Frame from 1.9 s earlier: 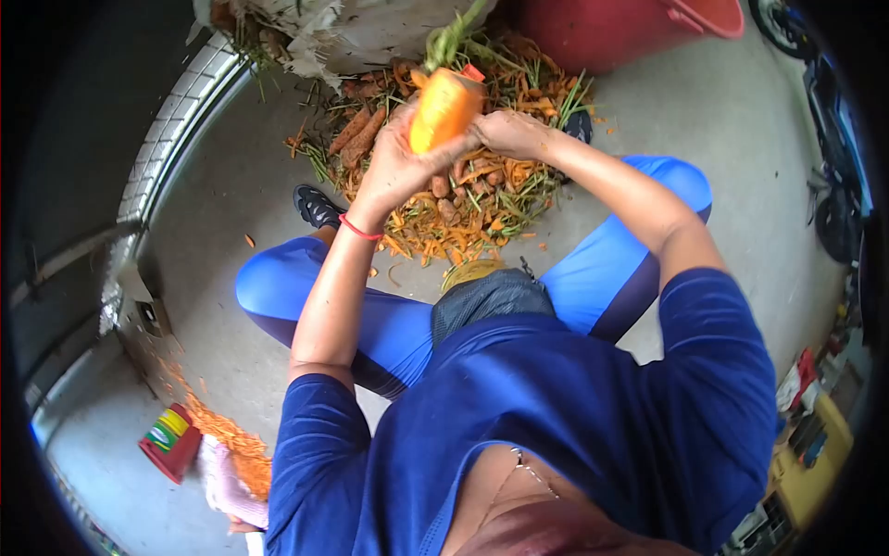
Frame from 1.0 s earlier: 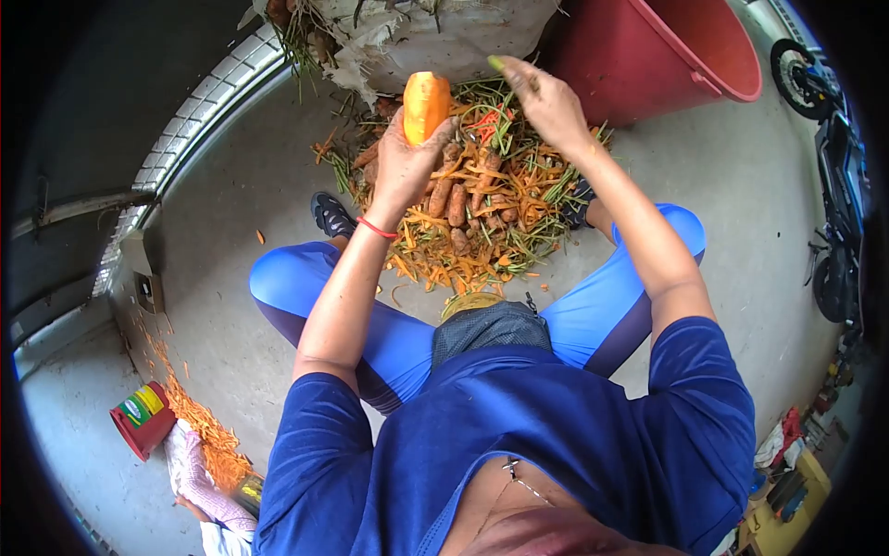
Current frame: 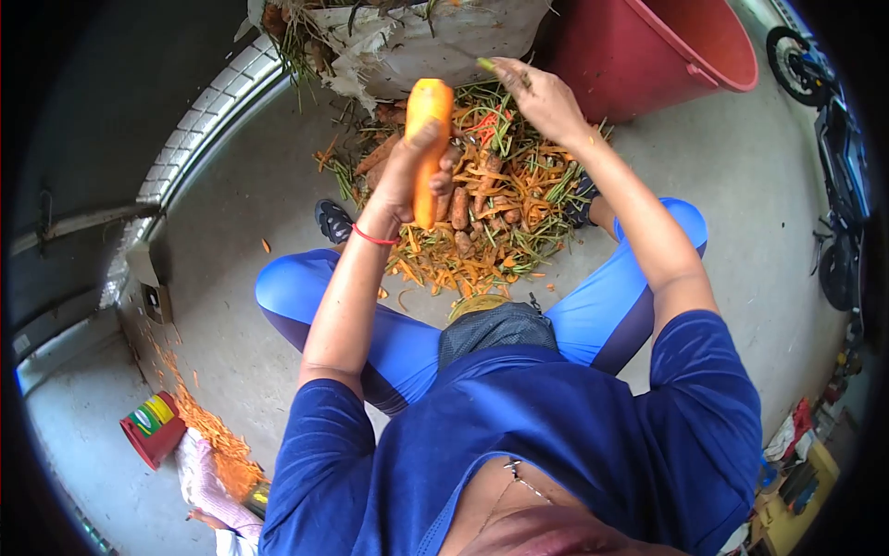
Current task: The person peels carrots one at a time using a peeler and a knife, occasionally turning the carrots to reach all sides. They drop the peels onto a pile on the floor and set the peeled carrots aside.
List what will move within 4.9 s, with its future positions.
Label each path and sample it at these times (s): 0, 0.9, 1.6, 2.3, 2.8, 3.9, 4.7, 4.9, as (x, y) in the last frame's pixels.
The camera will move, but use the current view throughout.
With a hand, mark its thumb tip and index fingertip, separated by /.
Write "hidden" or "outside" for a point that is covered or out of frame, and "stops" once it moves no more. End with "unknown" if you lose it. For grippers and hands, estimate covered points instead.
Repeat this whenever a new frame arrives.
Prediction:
large tapered peeled carrot: (428, 142) (416, 152) (415, 150) (412, 150) (438, 131) (440, 123) (423, 122) (414, 109)
green-handled knife: (486, 65) (445, 123) (448, 108) (496, 61) (487, 54) (488, 70) (482, 60) (469, 76)
left hand: (432, 118)/(452, 135) (392, 107)/(433, 141) (393, 109)/(426, 143) (388, 107)/(425, 148) (456, 137)/(442, 116) (454, 140)/(447, 125) (405, 124)/(409, 94) (381, 120)/(400, 94)
right hand: (495, 73)/(491, 65) (466, 133)/(466, 109) (466, 114)/(470, 95) (502, 70)/(511, 59) (493, 66)/(498, 54) (493, 80)/(502, 69) (494, 71)/(494, 69) (481, 79)/(476, 79)

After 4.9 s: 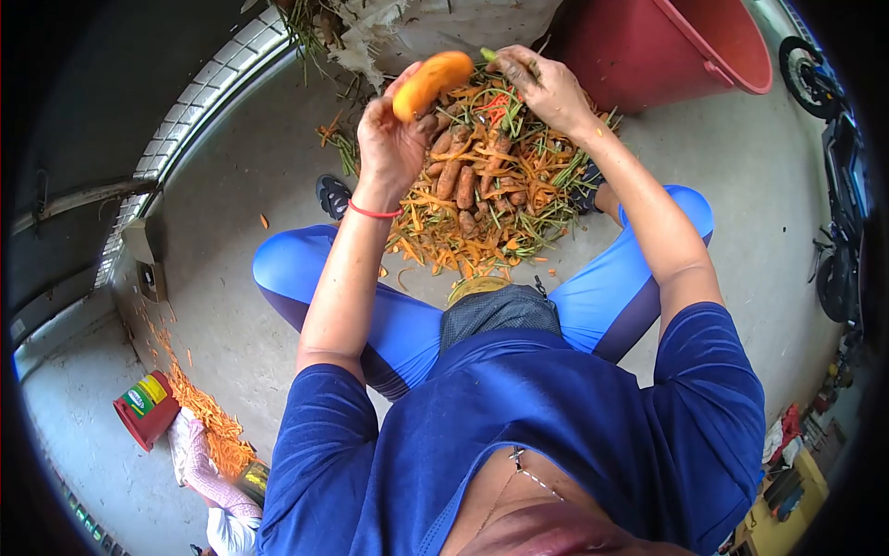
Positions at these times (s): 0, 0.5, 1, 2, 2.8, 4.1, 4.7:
large tapered peeled carrot: (431, 83) (472, 120) (477, 123) (448, 177) (461, 171) (456, 165) (454, 154)
green-handled knife: (489, 54) (576, 24) (607, 31) (475, 214) (490, 171) (492, 169) (500, 152)
left hand: (397, 93)/(417, 67) (500, 139)/(459, 129) (497, 120)/(486, 127) (478, 219)/(462, 193) (480, 206)/(470, 185) (480, 214)/(466, 177) (465, 197)/(434, 161)
right hand: (502, 58)/(495, 58) (584, 30)/(575, 39) (619, 46)/(605, 44) (490, 226)/(476, 199) (503, 183)/(494, 159) (510, 168)/(497, 166) (512, 155)/(497, 142)

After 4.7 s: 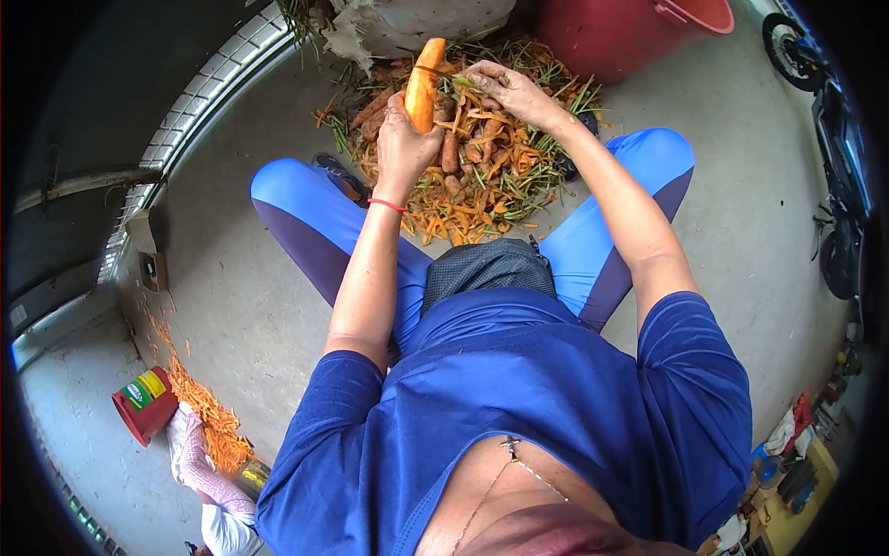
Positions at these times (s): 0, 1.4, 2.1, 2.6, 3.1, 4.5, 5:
green-handled knife: (463, 82) (493, 49) (510, 39) (517, 36) (509, 85) (536, 10) outside
orange plastic peeler: (503, 86) (503, 86) (503, 86) (503, 86) (499, 88) outside (403, 15)
short blunt carrot: (450, 153) (450, 153) (450, 153) (450, 153) (450, 150) (443, 86) (379, 23)
left hand: (434, 124)/(405, 96) (448, 116)/(418, 80) unknown
right hand: (471, 78)/(461, 78) (485, 63)/(483, 70) unknown

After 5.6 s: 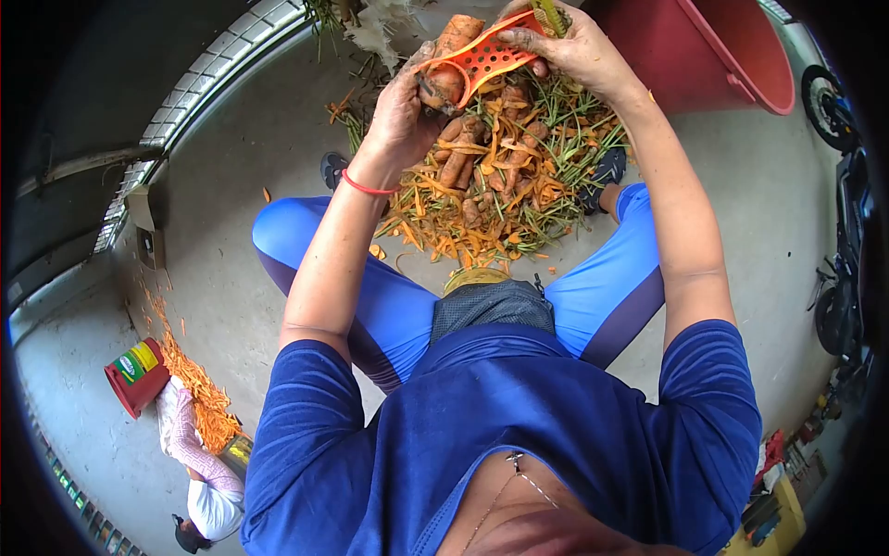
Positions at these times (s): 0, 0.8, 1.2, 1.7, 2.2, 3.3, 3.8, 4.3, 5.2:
green-handled knife: (549, 15) (529, 9) (594, 9) (535, 4) (530, 4) (593, 19) (516, 6) (629, 26) (563, 5)
orange plastic peeler: (482, 58) (470, 59) (514, 2) (469, 47) (464, 51) outside (455, 51) outside (487, 16)
short blunt carrot: (451, 58) (441, 59) (419, 56) (442, 56) (439, 56) (440, 62) (421, 48) (433, 58) (418, 49)
left hand: (416, 51)/(448, 49) (406, 58)/(432, 50) (386, 49)/(426, 48) (403, 52)/(433, 48) (402, 50)/(426, 39) (407, 51)/(434, 47) (389, 45)/(423, 40) (403, 51)/(435, 51) (385, 42)/(422, 42)
right hand: (506, 29)/(508, 16) (488, 31)/(492, 20) outside (496, 15)/(504, 9) (485, 22)/(490, 14) outside (469, 32)/(474, 19) outside outside

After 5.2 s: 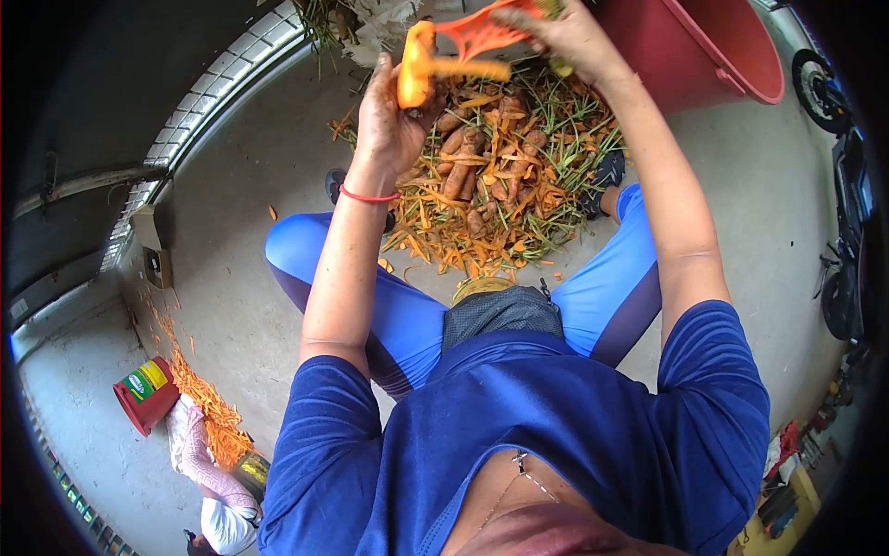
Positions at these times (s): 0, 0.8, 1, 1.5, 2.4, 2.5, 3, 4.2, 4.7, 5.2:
green-handled knife: (553, 17) outside outside (524, 16) (597, 40) (617, 36) (514, 22) (528, 16) (582, 11) (528, 15)
orange plastic peeler: (482, 32) (538, 8) (487, 5) (470, 63) (516, 14) (549, 4) (465, 70) (470, 62) (502, 22) (475, 68)
short blunt carrot: (417, 65) (409, 63) (404, 61) (430, 62) (450, 80) (446, 80) (432, 68) (440, 67) (420, 71) (441, 70)
left hand: (386, 60)/(421, 58) (380, 60)/(408, 59) (376, 57)/(409, 53) (401, 61)/(434, 54) (417, 70)/(453, 79) (412, 66)/(448, 76) (400, 66)/(435, 65) (410, 66)/(437, 61) (394, 66)/(427, 63) (413, 65)/(440, 61)
right hand: (495, 12)/(502, 4) outside outside (481, 43)/(482, 29) (543, 0)/outside outside (474, 47)/(476, 25) (481, 42)/(478, 36) (533, 4)/(537, 6) (486, 44)/(484, 38)

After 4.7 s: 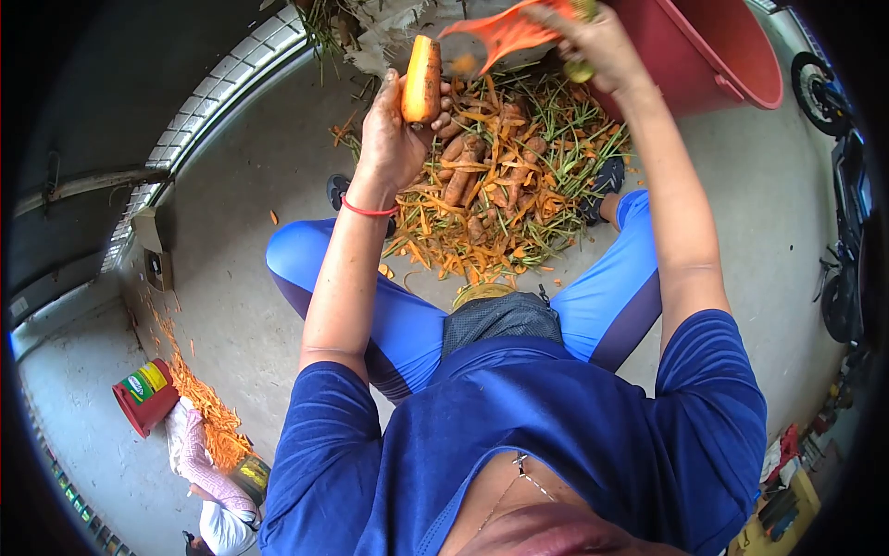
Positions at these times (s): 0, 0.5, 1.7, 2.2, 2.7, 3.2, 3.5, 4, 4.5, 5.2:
green-handled knife: (582, 19) (529, 24) (593, 51) (530, 28) (585, 58) (538, 26) (597, 49) (527, 29) (607, 45) (566, 59)
orange plastic peeler: (503, 31) (476, 76) (523, 24) (471, 76) (511, 32) (481, 74) (531, 17) (470, 75) (555, 13) (494, 39)
short blunt carrot: (421, 79) (442, 78) (464, 88) (429, 74) (454, 88) (440, 85) (453, 91) (431, 80) (430, 86) (447, 92)
left hand: (395, 74)/(428, 71) (415, 73)/(441, 69) (430, 74)/(465, 84) (399, 72)/(434, 65) (422, 77)/(463, 78) (411, 75)/(430, 72) (420, 79)/(454, 81) (409, 77)/(434, 66) (404, 76)/(438, 73) (421, 77)/(456, 75)
right hand: (533, 13)/(537, 14) (486, 53)/(485, 46) outside/(565, 7) (487, 55)/(482, 49) (538, 4)/(549, 16) (489, 50)/(490, 48) outside/(565, 3) (479, 50)/(482, 49) outside (523, 16)/(528, 23)

